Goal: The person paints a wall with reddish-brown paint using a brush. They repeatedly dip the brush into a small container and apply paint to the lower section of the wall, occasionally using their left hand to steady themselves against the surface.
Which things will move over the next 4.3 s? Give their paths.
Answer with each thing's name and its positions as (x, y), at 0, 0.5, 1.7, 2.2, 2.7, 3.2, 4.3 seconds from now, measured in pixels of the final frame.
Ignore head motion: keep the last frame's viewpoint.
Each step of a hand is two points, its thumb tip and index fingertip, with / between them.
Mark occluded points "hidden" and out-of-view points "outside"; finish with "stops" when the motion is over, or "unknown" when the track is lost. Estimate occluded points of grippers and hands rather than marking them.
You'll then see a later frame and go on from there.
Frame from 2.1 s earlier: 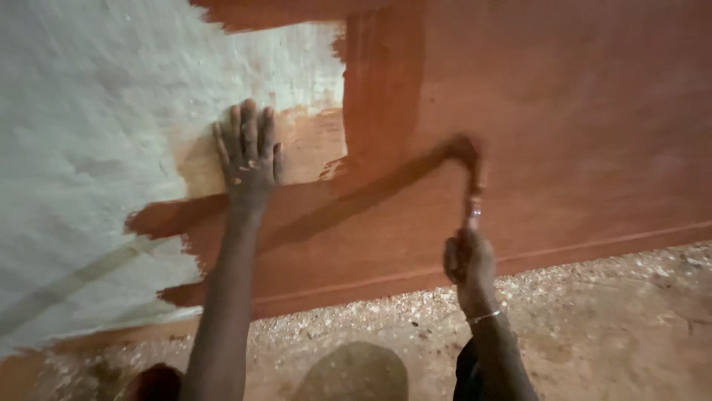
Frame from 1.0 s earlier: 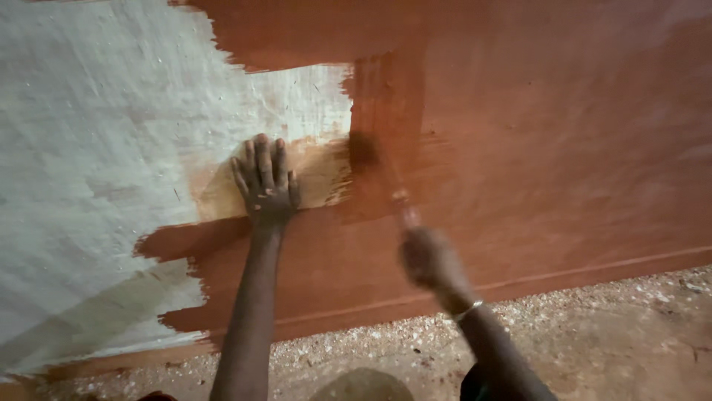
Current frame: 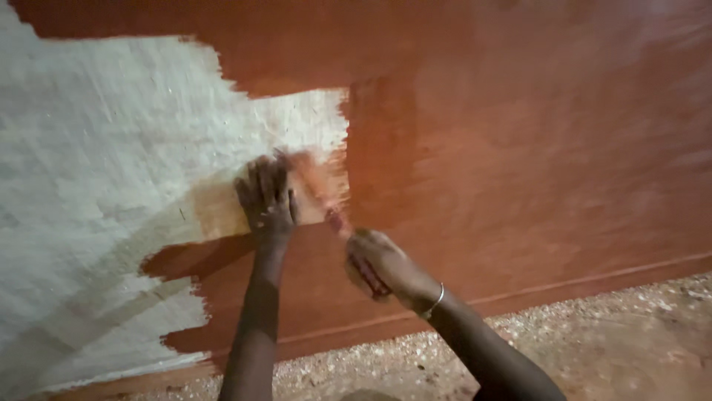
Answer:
paintbrush with red handle: (333, 216) (394, 153) (488, 143) (533, 139) (366, 234) (365, 246) (466, 251)
right hand: (357, 229)/(370, 253) (399, 178)/(399, 206) (463, 159)/(455, 178) (534, 152)/(526, 163) (399, 261)/(403, 276) (389, 264)/(391, 288) (452, 270)/(449, 294)

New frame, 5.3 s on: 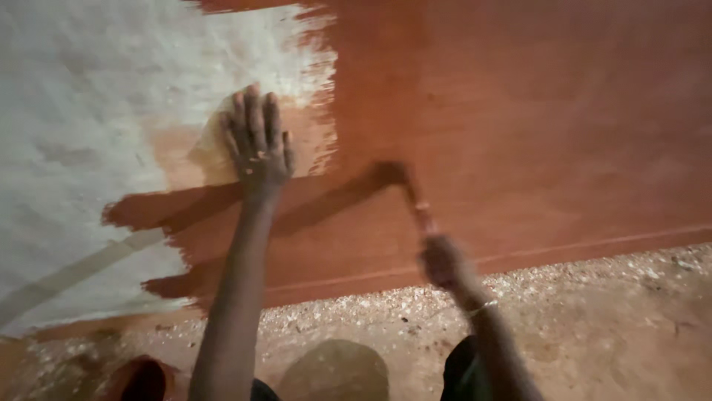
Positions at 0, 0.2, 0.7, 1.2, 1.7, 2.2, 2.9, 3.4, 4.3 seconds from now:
paintbrush with red handle: (424, 216) (529, 208) (490, 180) (347, 187) (374, 140) (548, 63) (587, 67) (535, 128) (415, 174)
right hand: (428, 240)/(428, 264) (509, 223)/(508, 246) (478, 204)/(476, 224) (393, 210)/(390, 226) (388, 166)/(394, 195) (498, 95)/(490, 131) (549, 81)/(546, 123) (516, 149)/(511, 176) (418, 207)/(418, 223)

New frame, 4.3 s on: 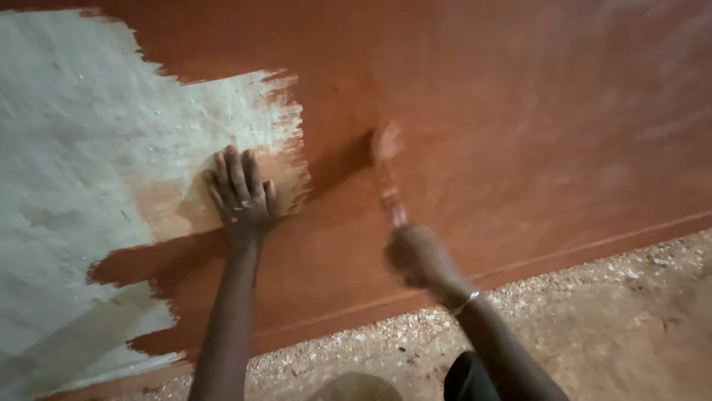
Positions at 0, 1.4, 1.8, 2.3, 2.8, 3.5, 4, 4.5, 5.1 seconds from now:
paintbrush with red handle: (392, 202) (324, 272) (477, 224) (460, 243) (346, 319) outside outside outside (414, 378)
left hand: (267, 179)/(247, 152) (261, 178)/(239, 150) (260, 180)/(237, 152) (261, 182)/(239, 154) (273, 257)/(258, 242) outside outside outside outside
right hand: (399, 232)/(401, 248) (357, 282)/(357, 301) (456, 246)/(457, 266) (453, 261)/(453, 278) (375, 317)/(362, 315) outside outside outside (420, 398)/outside

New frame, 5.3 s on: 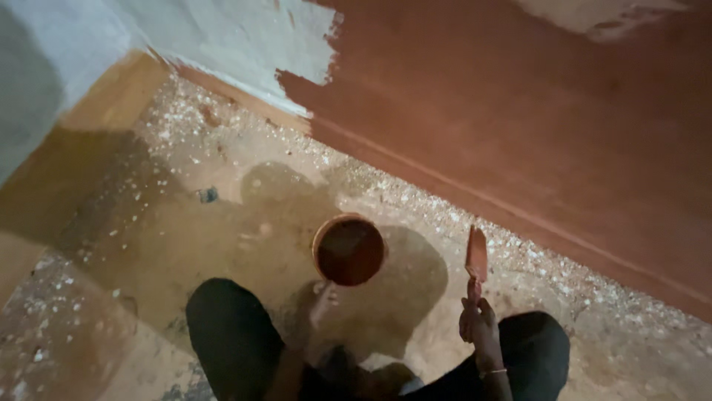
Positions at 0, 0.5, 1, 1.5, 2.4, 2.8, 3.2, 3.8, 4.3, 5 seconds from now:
paintbrush with red handle: (475, 281) (393, 265) (362, 246) (423, 257) (405, 279) (420, 280) (484, 273) (501, 248) outside outside
left hand: (319, 275)/(322, 276) (300, 229)/(301, 222) (303, 219)/(303, 211) (314, 219)/(314, 212) (324, 213)/(324, 212) (324, 214)/(324, 211) (312, 210)/(315, 208) (353, 177)/(350, 200) outside outside
right hand: (468, 301)/(467, 309) (406, 276)/(416, 269) (358, 238)/(376, 241) (473, 267)/(465, 258) (451, 295)/(448, 320) (460, 301)/(446, 314) (489, 323)/(474, 320) (496, 293)/(480, 289) (661, 235)/(631, 224) outside/(682, 157)

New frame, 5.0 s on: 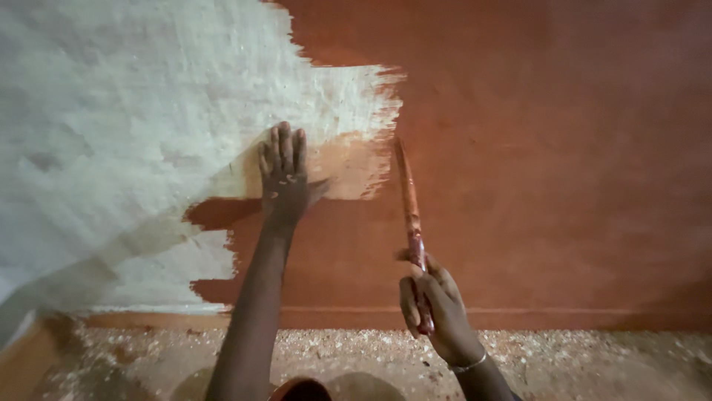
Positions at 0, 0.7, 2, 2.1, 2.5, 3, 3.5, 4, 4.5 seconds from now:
paintbrush with red handle: (414, 234) (396, 225) (382, 247) (385, 251) (379, 217) (346, 160) (307, 158) (397, 133) (409, 132)
left hand: (333, 181)/(299, 130) (334, 190)/(309, 135) (344, 184)/(333, 149) (343, 185)/(331, 150) (327, 185)/(303, 141) (341, 182)/(298, 135) stops
right hand: (417, 267)/(396, 261) (408, 257)/(380, 258) (383, 281)/(369, 281) (385, 283)/(371, 280) (386, 250)/(365, 245) (370, 181)/(347, 190) (332, 178)/(320, 189) (380, 154)/(370, 168) (399, 152)/(389, 168)

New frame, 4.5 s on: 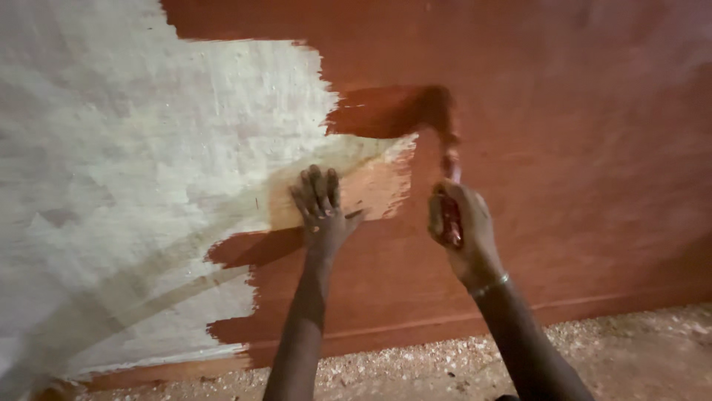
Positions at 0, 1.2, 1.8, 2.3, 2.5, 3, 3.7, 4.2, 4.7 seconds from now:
paintbrush with red handle: (451, 164) (463, 151) (417, 142) (343, 157) (438, 127) (357, 133) (468, 158) (337, 189) (365, 171)
left hand: (368, 210)/(330, 170) (368, 209)/(331, 169) (365, 210)/(328, 170) (354, 203)/(329, 169) (365, 209)/(328, 169) (361, 207)/(327, 170) (353, 209)/(318, 168) (342, 205)/(317, 171) (353, 210)/(323, 172)
right hand: (442, 182)/(435, 198) (454, 171)/(451, 191) (424, 173)/(413, 185) (368, 172)/(376, 196) (422, 146)/(420, 176) (377, 156)/(380, 176) (466, 177)/(458, 188) (364, 203)/(362, 219) (381, 196)/(380, 212)

